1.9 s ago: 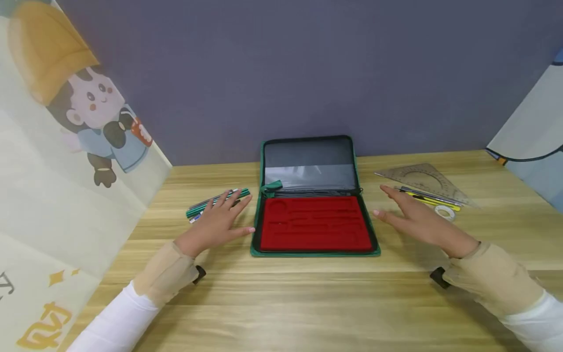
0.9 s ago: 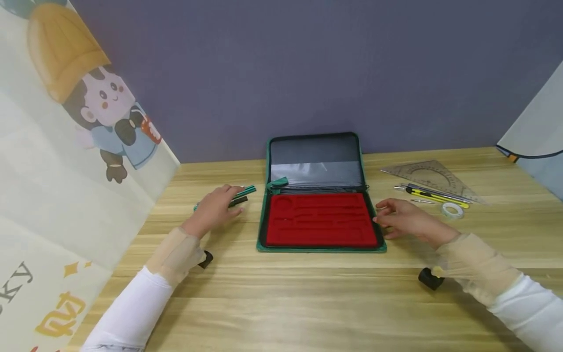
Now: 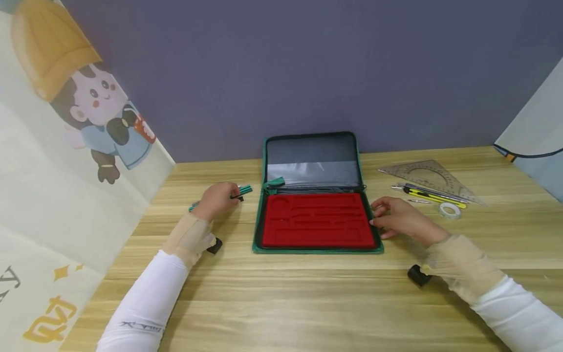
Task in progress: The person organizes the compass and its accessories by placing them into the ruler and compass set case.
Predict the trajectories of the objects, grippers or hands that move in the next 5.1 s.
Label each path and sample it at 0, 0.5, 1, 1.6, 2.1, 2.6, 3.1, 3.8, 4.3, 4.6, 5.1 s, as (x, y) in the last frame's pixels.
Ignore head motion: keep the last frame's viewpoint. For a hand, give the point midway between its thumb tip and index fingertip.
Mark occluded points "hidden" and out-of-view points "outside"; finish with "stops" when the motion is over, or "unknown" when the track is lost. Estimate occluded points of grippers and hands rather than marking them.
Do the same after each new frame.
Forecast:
small black lead case: (238, 198) (239, 198) (241, 197) (243, 196) (259, 196) (276, 200) (290, 205) (310, 215) (319, 219) (324, 222) (324, 222)
left hand: (240, 200) (239, 200) (241, 199) (245, 198) (263, 198) (280, 202) (295, 207) (315, 218) (323, 223) (326, 225) (329, 226)

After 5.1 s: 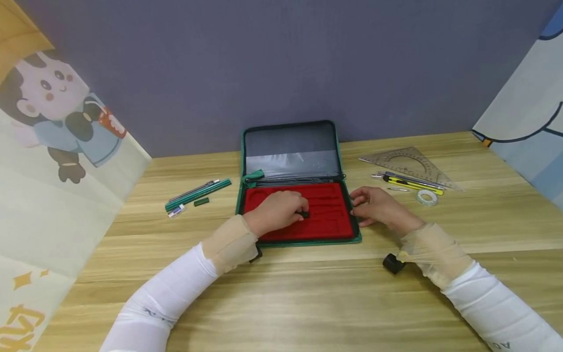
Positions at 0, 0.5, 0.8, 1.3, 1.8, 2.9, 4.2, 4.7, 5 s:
small dark green case: (201, 201) (201, 201) (201, 201) (201, 201) (201, 201) hidden (203, 201) (207, 201) (214, 200)
left hand: (307, 218) (309, 218) (309, 218) (298, 218) (274, 213) (222, 201) (200, 203) (205, 203) (212, 204)

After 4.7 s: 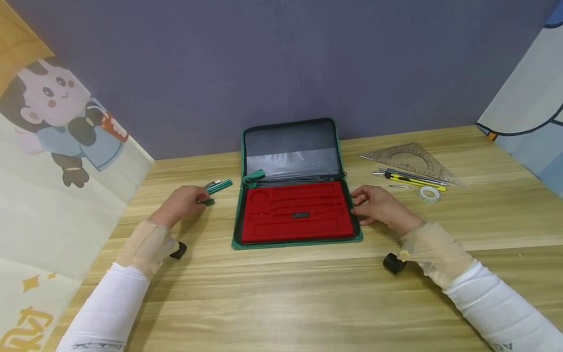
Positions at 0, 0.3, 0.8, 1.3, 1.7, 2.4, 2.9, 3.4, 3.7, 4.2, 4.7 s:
small dark green case: (208, 201) (214, 201) (225, 204) (232, 207) (243, 210) (266, 213) (279, 217) (283, 215) stops
left hand: (206, 204) (213, 205) (224, 207) (234, 209) (243, 213) (266, 217) (280, 219) (285, 218) stops

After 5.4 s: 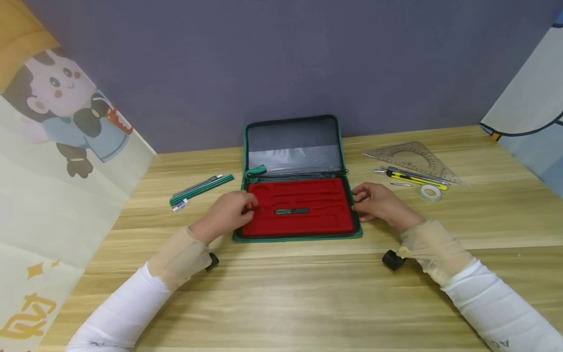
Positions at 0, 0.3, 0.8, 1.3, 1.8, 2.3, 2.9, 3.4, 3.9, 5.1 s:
white and blue eraser: (180, 204) (180, 204) (180, 204) (180, 204) (181, 203) (182, 202) (195, 202) (208, 203) (221, 201) (246, 205)
left hand: (255, 211) (238, 208) (205, 206) (183, 204) (179, 206) (180, 206) (196, 204) (208, 205) (221, 204) (247, 208)

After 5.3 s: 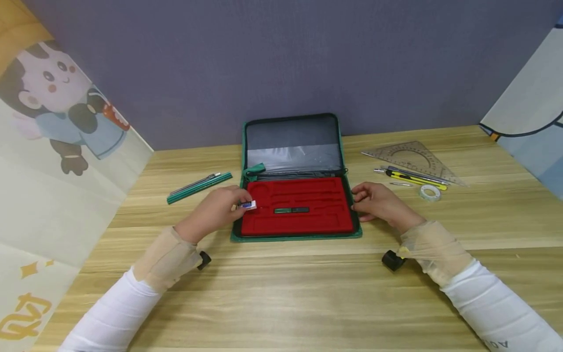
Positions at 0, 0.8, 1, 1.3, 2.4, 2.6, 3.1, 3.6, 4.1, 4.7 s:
white and blue eraser: (248, 205) (255, 206) (256, 207) stops
left hand: (249, 207) (256, 208) (257, 208) (259, 210) (262, 211) (262, 211) (262, 212) (246, 207) (223, 192) (207, 181)

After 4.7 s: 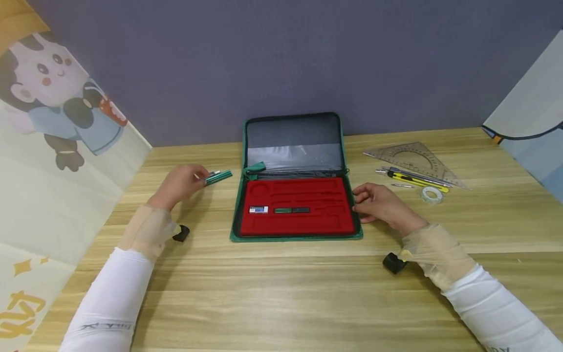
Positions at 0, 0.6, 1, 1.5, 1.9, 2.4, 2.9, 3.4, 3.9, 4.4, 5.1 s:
silver metal compass: (208, 176) (208, 176) (206, 176) (205, 176) (205, 175) (206, 172) (209, 172) (225, 174) (248, 180) (266, 187) (298, 199)
left hand: (206, 179) (199, 176) (198, 177) (199, 177) (199, 177) (202, 175) (206, 173) (218, 174) (236, 179) (256, 186) (288, 200)

